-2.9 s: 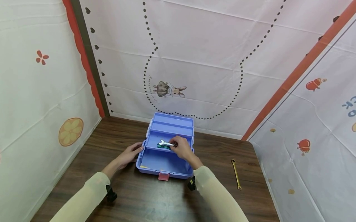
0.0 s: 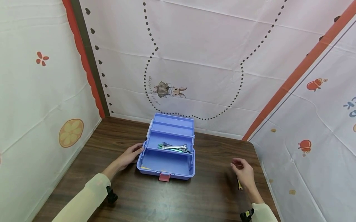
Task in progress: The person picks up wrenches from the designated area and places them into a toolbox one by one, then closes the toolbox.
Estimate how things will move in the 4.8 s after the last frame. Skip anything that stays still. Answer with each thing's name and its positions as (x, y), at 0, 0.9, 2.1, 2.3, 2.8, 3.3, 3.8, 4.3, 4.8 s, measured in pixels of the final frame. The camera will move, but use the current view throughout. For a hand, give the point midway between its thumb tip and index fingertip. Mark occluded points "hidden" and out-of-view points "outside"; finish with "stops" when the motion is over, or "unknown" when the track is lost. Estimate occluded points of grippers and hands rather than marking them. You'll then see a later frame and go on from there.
gold wrench: (239, 184) (237, 174) (237, 173) (237, 173) (238, 173) (235, 171) (220, 158) (207, 153) (198, 149)
right hand: (230, 163) (235, 171) (235, 175) (234, 175) (235, 174) (233, 171) (217, 159) (204, 154) (195, 150)

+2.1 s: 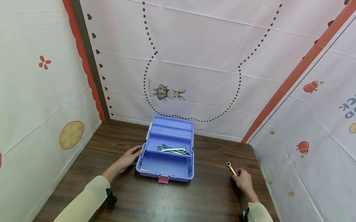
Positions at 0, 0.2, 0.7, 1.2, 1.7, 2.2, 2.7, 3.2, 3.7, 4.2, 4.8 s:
gold wrench: (235, 175) (235, 175) (236, 174) (234, 172) (218, 160) (206, 155) (197, 151) (186, 146) (175, 144) (170, 146) (169, 147)
right hand: (234, 177) (234, 177) (234, 176) (232, 173) (216, 161) (203, 156) (194, 152) (184, 148) (173, 147) (168, 147) (167, 147)

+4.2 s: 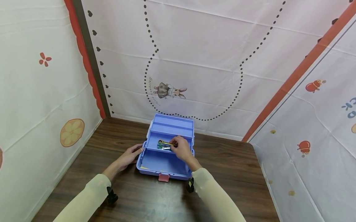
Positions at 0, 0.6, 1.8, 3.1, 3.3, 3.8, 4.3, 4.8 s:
left hand: (141, 147) (141, 147) (141, 146) (143, 136) (144, 136) (145, 135) (145, 134) (145, 132)
right hand: (168, 145) (168, 145) (184, 145) (194, 141) stops

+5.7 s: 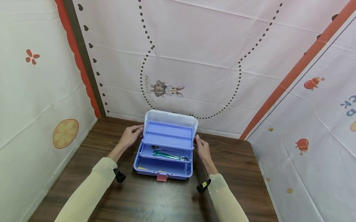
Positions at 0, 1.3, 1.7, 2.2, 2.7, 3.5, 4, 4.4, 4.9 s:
left hand: (140, 127) (140, 137) (141, 141) (147, 140) (149, 141) (149, 144) (149, 145) (145, 140) (146, 135)
right hand: (193, 137) (191, 146) (190, 149) (193, 147) (192, 149) (192, 152) (192, 154) (192, 165) (176, 167)

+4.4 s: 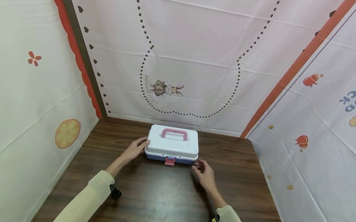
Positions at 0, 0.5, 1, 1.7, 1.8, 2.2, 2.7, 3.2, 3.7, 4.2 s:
right hand: (192, 164) (177, 166) (171, 165) (171, 166) (170, 166) (171, 161) stops

